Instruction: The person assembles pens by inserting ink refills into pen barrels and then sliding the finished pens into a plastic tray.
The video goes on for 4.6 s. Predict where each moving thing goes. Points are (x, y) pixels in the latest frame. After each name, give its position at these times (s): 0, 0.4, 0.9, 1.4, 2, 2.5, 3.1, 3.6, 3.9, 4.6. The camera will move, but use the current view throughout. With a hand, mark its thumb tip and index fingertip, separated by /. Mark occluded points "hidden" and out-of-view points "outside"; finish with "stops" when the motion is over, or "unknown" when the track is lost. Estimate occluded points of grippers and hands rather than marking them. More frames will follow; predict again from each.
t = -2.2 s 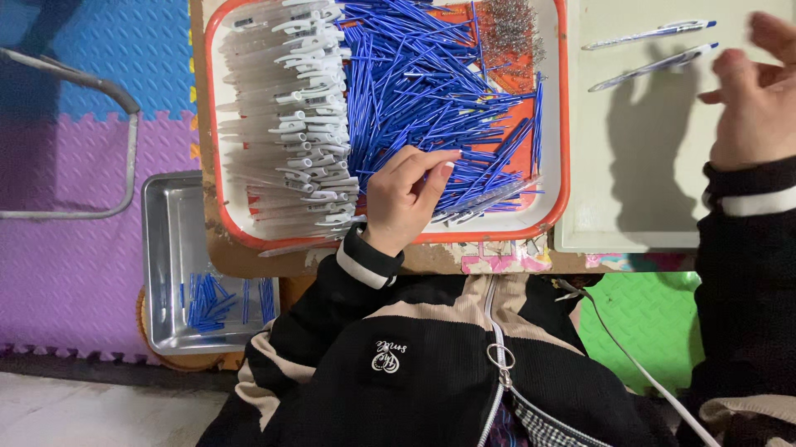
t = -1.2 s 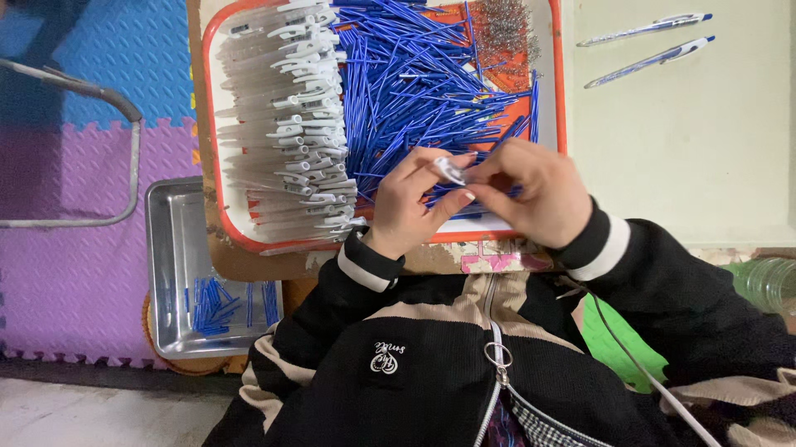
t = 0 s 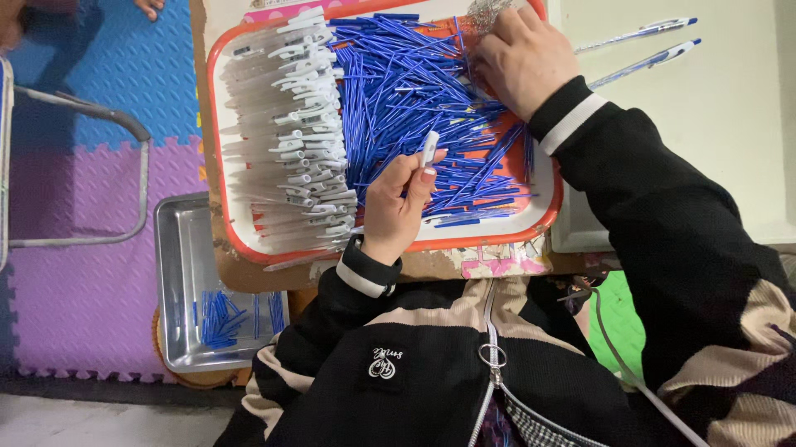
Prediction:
clear pen barrel with white clip: (424, 160) (428, 159) (436, 167) (443, 170) (436, 166) (436, 165) (440, 168) stops
blue ink refill: hidden hidden hidden hidden hidden hidden (541, 114) (523, 116) (517, 122) hidden
small metal spring: hidden (489, 59) (472, 120) hidden hidden hidden hidden hidden hidden hidden
right hand: (477, 55)/(486, 50) (501, 62)/(493, 55) (488, 127)/(480, 113) (478, 147)/(467, 140) (481, 208)/(484, 204) (480, 193)/(482, 186) (586, 90)/(608, 88) (567, 91)/(589, 89) (547, 96)/(575, 92) (484, 202)/(493, 199)

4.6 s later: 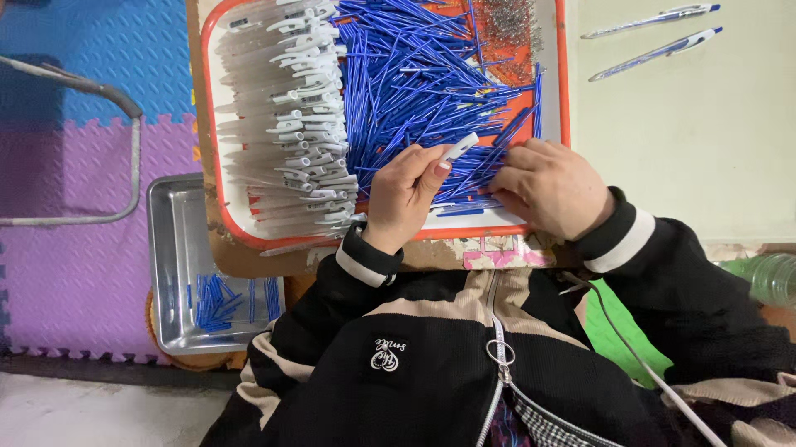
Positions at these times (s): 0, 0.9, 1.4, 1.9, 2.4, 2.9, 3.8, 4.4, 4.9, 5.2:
clear pen barrel with white clip: (450, 154) (450, 157) (457, 163) (452, 159) (462, 150) (462, 151) (463, 155) (486, 161) (659, 92) (629, 72)
assembled blue and white pen: (657, 53) (657, 53) (657, 53) (657, 53) (657, 53) (657, 53) (657, 53) (657, 53) (657, 53) (641, 58)
left hand: (445, 162)/(453, 149) (447, 164)/(456, 150) (453, 172)/(460, 150) (444, 173)/(458, 148) (453, 169)/(462, 149) (452, 172)/(461, 154) (454, 173)/(462, 157) (468, 175)/(476, 156) (461, 175)/(472, 159) (454, 170)/(465, 157)
right hand: (490, 191)/(499, 188) (520, 128)/(509, 125) (514, 129)/(495, 127) (497, 131)/(506, 123) (502, 122)/(510, 108) (492, 126)/(500, 121) (498, 127)/(509, 127) (498, 150)/(510, 135) (713, 81)/(723, 57) (639, 71)/(631, 48)

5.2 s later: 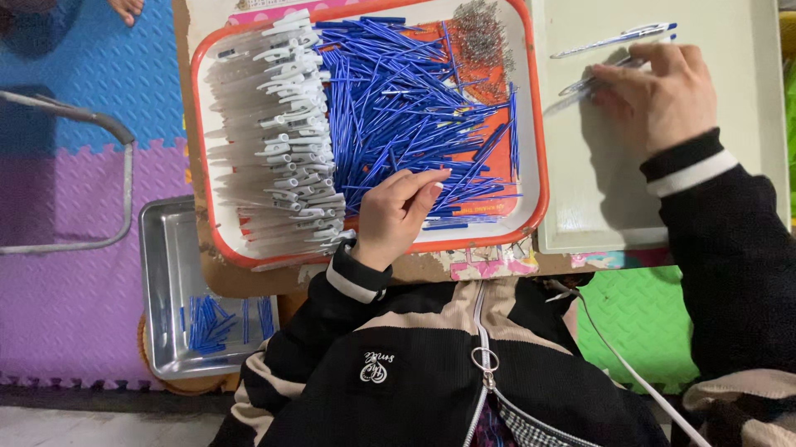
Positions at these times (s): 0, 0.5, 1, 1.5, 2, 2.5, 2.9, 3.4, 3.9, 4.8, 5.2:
clear pen barrel with white clip: (595, 89) (598, 63) stops
clear pen barrel with white clip: (459, 220) (459, 220) (459, 192) (427, 162) (429, 160) (430, 162) (432, 162) stops
assembled blue and white pen: (603, 77) (620, 51) stops
small metal spring: hidden hidden hidden hidden hidden (486, 83) (470, 135) (472, 137) hidden hidden hidden
left hand: (435, 186)/(445, 173) (433, 182)/(444, 172) (409, 188)/(425, 162) (428, 190)/(438, 174) (423, 181)/(426, 162) (424, 182)/(425, 162) stops
right hand: (607, 87)/(598, 66) (476, 222)/(492, 214) (503, 204)/(506, 194) (506, 89)/(500, 97) (499, 81)/(509, 80) (493, 87)/(498, 82) (482, 135)/(489, 125) (484, 133)/(480, 121) (492, 140)/(484, 139) (515, 134)/(530, 107) (501, 130)/(517, 111)

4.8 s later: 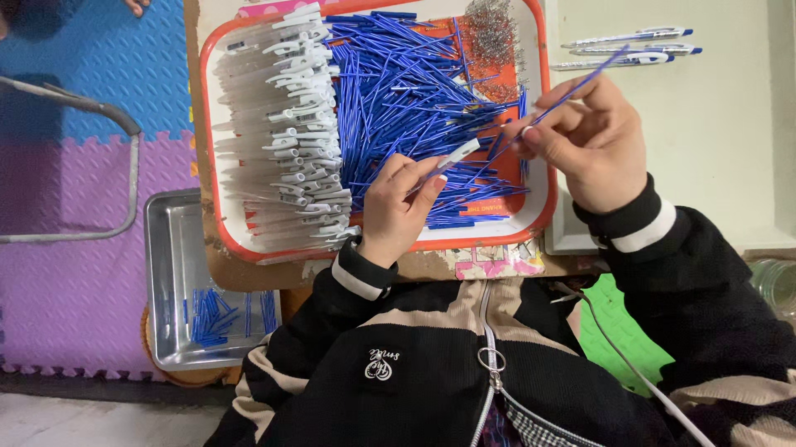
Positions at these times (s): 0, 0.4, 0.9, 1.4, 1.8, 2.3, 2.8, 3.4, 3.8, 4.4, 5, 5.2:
blue ink refill: (563, 98) (557, 99) (530, 123) hidden hidden hidden hidden hidden hidden hidden hidden hidden
blue pen plunger: hidden hidden hidden hidden hidden (513, 115) (510, 121) (489, 134) (486, 137) hidden hidden hidden
right hand: (527, 133)/(544, 105) (513, 128)/(531, 109) (486, 145)/(484, 144) (517, 131)/(473, 89) (504, 137)/(491, 126) (504, 131)/(529, 67) (513, 117)/(531, 98) (498, 127)/(510, 118) (499, 123)/(508, 124) (485, 139)/(485, 133) stops

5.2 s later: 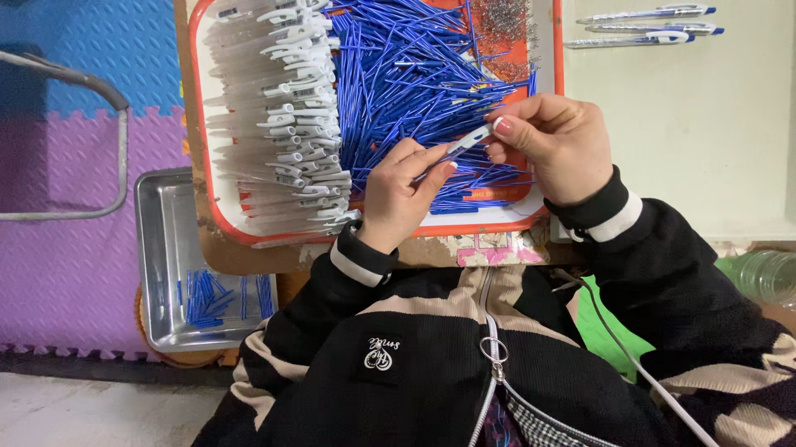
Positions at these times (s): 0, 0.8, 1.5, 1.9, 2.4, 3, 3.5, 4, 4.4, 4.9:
clear pen barrel with white clip: (458, 147) (679, 48) stops
clear pen barrel with white clip: hidden hidden hidden (280, 159) (370, 137) (446, 142) stops
left hand: (450, 163)/(454, 145) (445, 162)/(453, 145) (278, 190)/(277, 168) (278, 164)/(277, 152) (369, 152)/(374, 135) (432, 154)/(444, 134) stops
right hand: (492, 122)/(494, 120) (753, 35)/(767, 17) (628, 88)/(625, 86) (558, 78)/(558, 77) (537, 65)/(533, 62) (523, 58)/(532, 58) (532, 55)/(539, 56) (540, 71)/(530, 71) (559, 54)/(549, 51) (530, 80)/(529, 63)

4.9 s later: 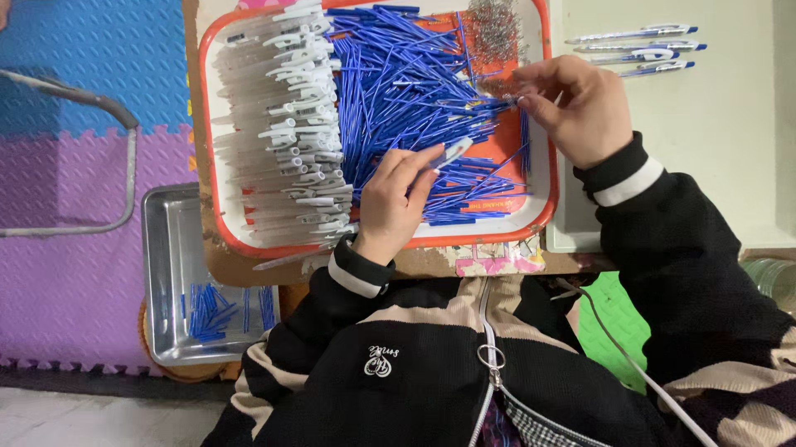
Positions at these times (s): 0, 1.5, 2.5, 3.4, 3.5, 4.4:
clear pen barrel with white clip: (443, 159) (435, 176) (448, 182) (450, 176) (450, 176) (422, 158)
small metal spring: (511, 93) hidden (467, 156) hidden hidden hidden
left hand: (430, 170)/(439, 148) (447, 182)/(439, 176) (455, 191)/(454, 162) (443, 179)/(450, 169) (442, 180)/(449, 169) (419, 172)/(420, 155)
right hand: (523, 96)/(521, 81) (454, 180)/(454, 163) (477, 149)/(480, 142) (481, 165)/(475, 157) (481, 165)/(471, 156) (459, 183)/(468, 180)

